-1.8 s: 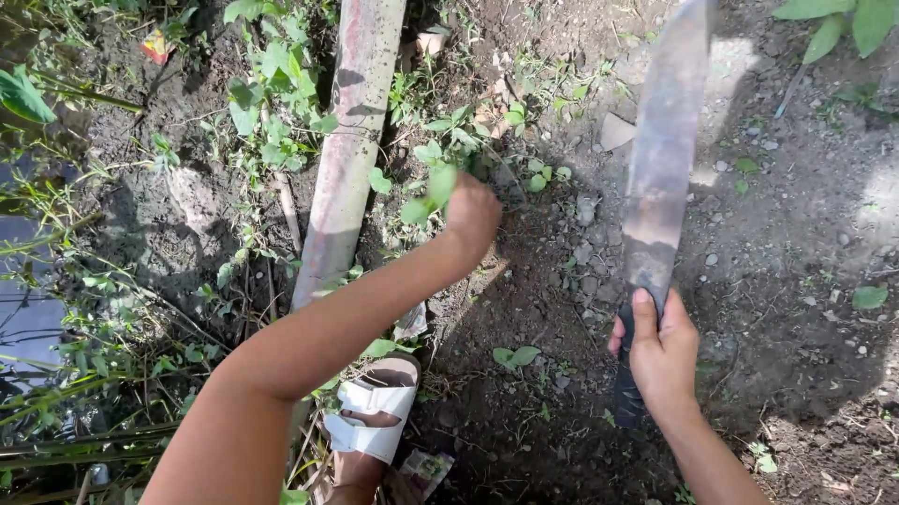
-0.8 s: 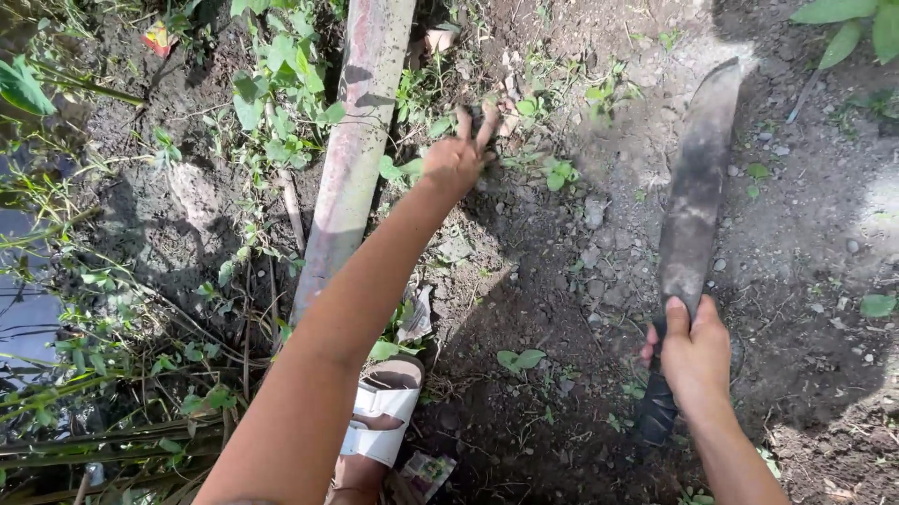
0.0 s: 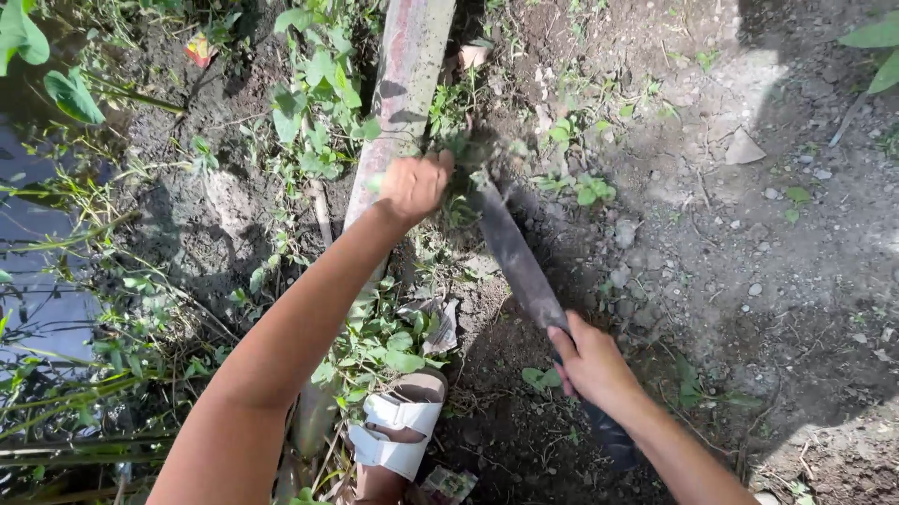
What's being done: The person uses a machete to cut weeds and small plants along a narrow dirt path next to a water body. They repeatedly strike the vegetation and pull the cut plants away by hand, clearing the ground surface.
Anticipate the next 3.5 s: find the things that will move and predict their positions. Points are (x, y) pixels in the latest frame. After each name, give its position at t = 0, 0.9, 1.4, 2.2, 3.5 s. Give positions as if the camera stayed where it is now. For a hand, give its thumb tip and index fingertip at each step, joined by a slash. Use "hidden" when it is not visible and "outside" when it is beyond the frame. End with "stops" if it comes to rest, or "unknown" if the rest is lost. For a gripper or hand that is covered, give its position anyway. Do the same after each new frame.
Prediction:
machete with black handle: (545, 311) (616, 221) (545, 221) (536, 262) (582, 265)
bunch of broad-leaved weeds: (435, 182) (429, 166) (397, 219) (366, 219) (371, 304)
oval tan dry leaf: hidden hidden (449, 262) (413, 225) (365, 258)
left hand: (446, 166)/(428, 188) (460, 166)/(459, 156) (440, 229)/(419, 210) (328, 205)/(324, 205) (323, 250)/(346, 254)
right hand: (556, 333)/(557, 333) (619, 274)/(604, 290) (552, 258)/(543, 274) (551, 288)/(555, 297) (592, 302)/(585, 297)

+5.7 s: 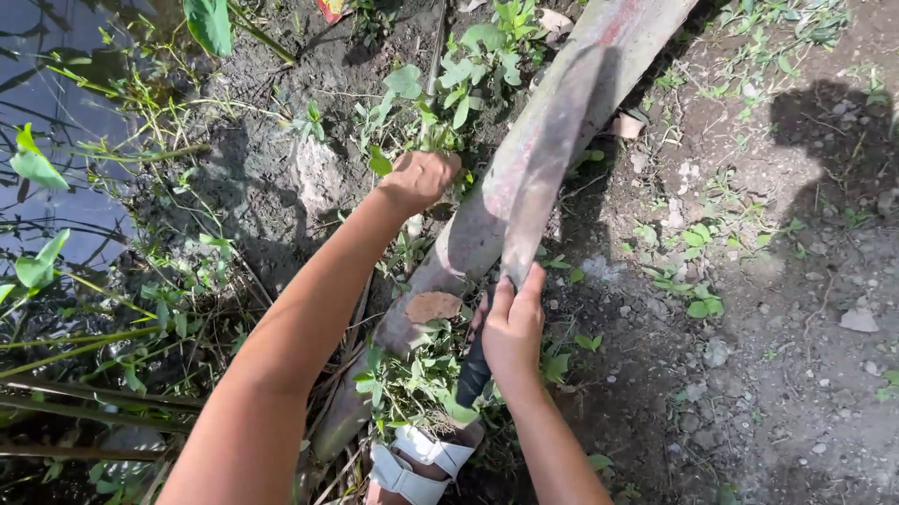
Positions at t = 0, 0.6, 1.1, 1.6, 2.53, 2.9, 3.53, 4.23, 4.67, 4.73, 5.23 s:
machete with black handle: (528, 224) (571, 219) (598, 171) (491, 202) (554, 215) (546, 255) (534, 263) (475, 335) (704, 393) (736, 401) outside
bunch of leafy green weeds: (438, 119) (481, 74) (441, 99) (417, 133) (342, 108) (445, 165) (356, 167) (344, 139) (394, 142) (395, 144) (533, 130)
left hand: (425, 166)/(426, 161) (485, 113)/(527, 92) (449, 111)/(447, 103) (429, 126)/(424, 142) (307, 112)/(313, 107) (442, 170)/(427, 160) (346, 168)/(337, 170) (340, 169)/(345, 134) (385, 163)/(397, 129) (383, 166)/(396, 131) (525, 147)/(533, 100)
right hand: (507, 284)/(511, 270) (545, 284)/(544, 282) (558, 235)/(564, 227) (507, 222)/(511, 208) (539, 257)/(536, 252) (541, 289)/(535, 282) (520, 315)/(513, 317) (478, 377)/(471, 369) unknown

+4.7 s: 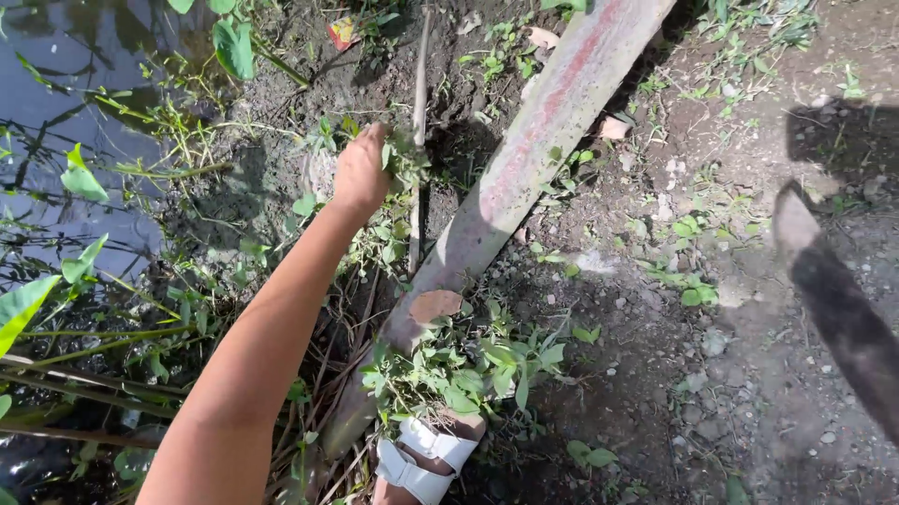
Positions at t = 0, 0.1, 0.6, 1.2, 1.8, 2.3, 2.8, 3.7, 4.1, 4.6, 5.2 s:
machete with black handle: (691, 381) (724, 389) outside outside outside outside (855, 268) (756, 3) (704, 46) (622, 43) outside
long pale palm frond stalk: (555, 112) (555, 112) (555, 112) (564, 102) (502, 76) (384, 57) (439, 86) (421, 90) stops
bunch of leafy green weeds: (386, 151) (388, 154) (516, 134) (571, 85) (565, 74) (452, 58) (489, 58) hidden hidden hidden hidden
bunch of narrow-leaved weeds: hidden hidden hidden hidden hidden outside outside (547, 37) (521, 89) (520, 77) (527, 59)
left hand: (378, 171)/(388, 139) (377, 174)/(387, 141) (507, 150)/(512, 107) (580, 120)/(550, 27) (541, 74)/(550, 49) (440, 66)/(458, 54) (462, 34)/(468, 41) (547, 87)/(540, 43) (526, 112)/(520, 118) (521, 119)/(506, 117) (520, 97)/(519, 74)

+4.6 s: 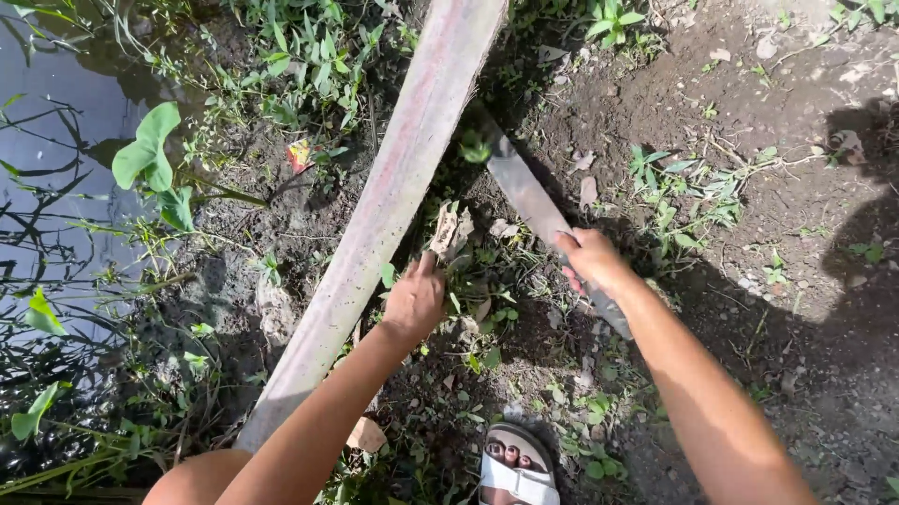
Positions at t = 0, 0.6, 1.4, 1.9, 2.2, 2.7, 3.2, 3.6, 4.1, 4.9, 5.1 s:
machete with black handle: (548, 224) (573, 181) (759, 263) (763, 143) (654, 128) (747, 92) (829, 82) (859, 105) (687, 42) (696, 47) (691, 113)
bunch of narrow-leaved weeds: (435, 274) (434, 272) (470, 262) (524, 203) (560, 150) (570, 98) (526, 54) outside outside (580, 51) (597, 24)
left hand: (443, 299)/(432, 290) (436, 289)/(441, 260) (484, 269)/(468, 277) (511, 208)/(516, 197) (545, 146)/(540, 157) (562, 85)/(553, 94) (519, 46)/(566, 30) outside outside (565, 50)/(560, 53) (576, 37)/(572, 44)
right hand: (565, 233)/(562, 246) (584, 199)/(580, 218) (791, 285)/(801, 288) (782, 166)/(762, 177) (671, 129)/(664, 140) (747, 128)/(729, 146) (888, 100)/(859, 136) (898, 122)/(881, 140) (702, 64)/(690, 87) (719, 67)/(706, 87) (699, 102)/(692, 113)

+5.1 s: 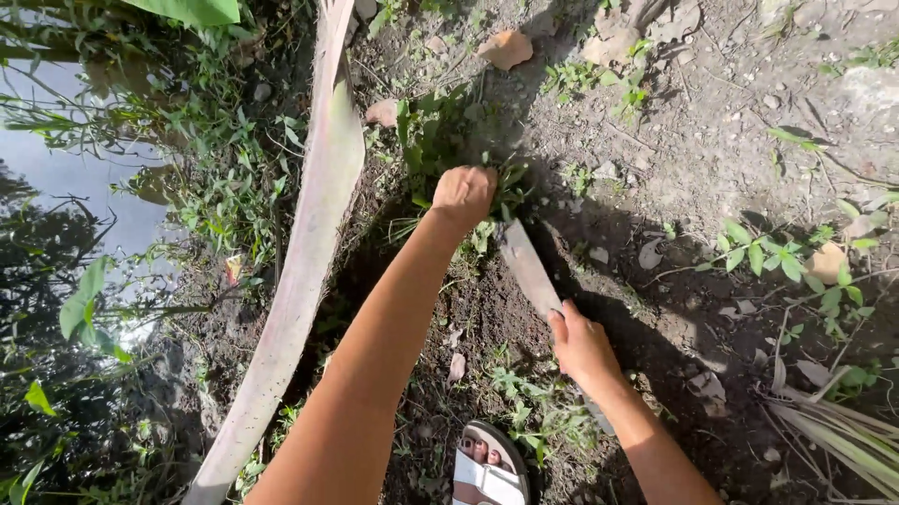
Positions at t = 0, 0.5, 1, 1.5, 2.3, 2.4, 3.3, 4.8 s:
machete with black handle: (556, 320) (547, 239) (527, 161) (524, 235) (526, 370) (558, 354) (502, 285) (519, 321)
bunch of narrow-leaved weeds: (485, 199) (456, 248) (445, 197) (440, 197) (453, 285) (455, 274) (408, 274) (408, 269)
left hand: (478, 194)/(476, 199) (465, 280)/(439, 238) (430, 205)/(433, 177) (420, 158)/(400, 159) (430, 284)/(464, 237) (433, 261)/(469, 223) (389, 278)/(396, 285) (393, 284)/(393, 277)
right hand: (559, 317)/(565, 312) (556, 278)/(554, 296) (535, 202)/(537, 215) (541, 252)/(545, 268) (539, 406)/(536, 421) (566, 404)/(560, 420) (516, 318)/(522, 323) (542, 340)/(552, 345)

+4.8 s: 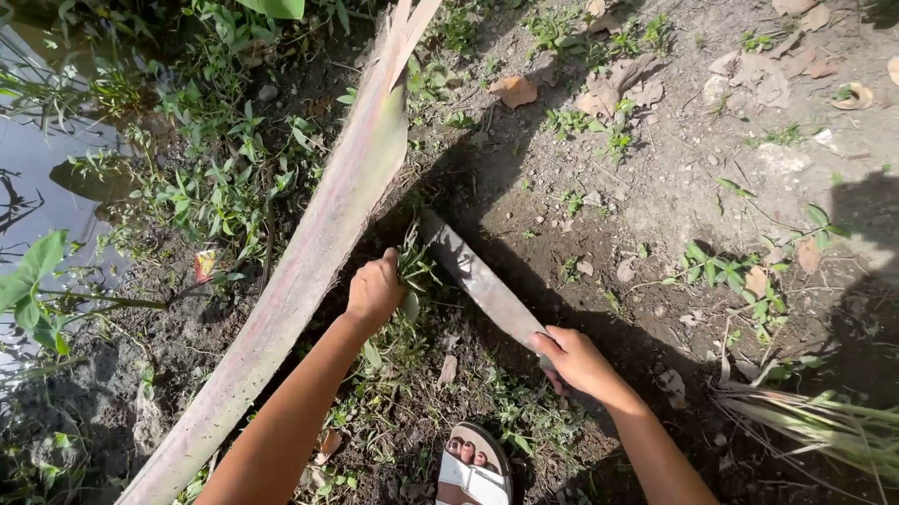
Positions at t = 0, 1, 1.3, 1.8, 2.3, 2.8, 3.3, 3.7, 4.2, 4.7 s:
machete with black handle: (517, 320) (595, 280) (588, 256) (595, 220) (599, 166) (631, 124) (582, 123) (513, 138) (530, 64) (481, 141)
bunch of narrow-leaved weeds: (410, 269) (535, 179) (534, 171) (509, 174) (489, 167) (506, 149) (501, 161) (490, 177) (488, 164) (480, 137)
left hand: (396, 282)/(394, 276) (529, 149)/(522, 155) (534, 147)/(531, 147) (488, 166)/(496, 161) (462, 169)/(471, 168) (505, 154)/(496, 139) (486, 182)/(475, 148) (483, 198)/(474, 170) (477, 185)/(467, 159) (477, 145)/(466, 116)
right hand: (540, 336)/(544, 342) (605, 288)/(598, 299) (595, 271)/(589, 285) (591, 249)/(585, 254) (605, 177)/(598, 194) (612, 154)/(600, 165) (584, 135)/(578, 151) (531, 150)/(532, 162) (525, 108)/(524, 123) (503, 153)/(512, 168)

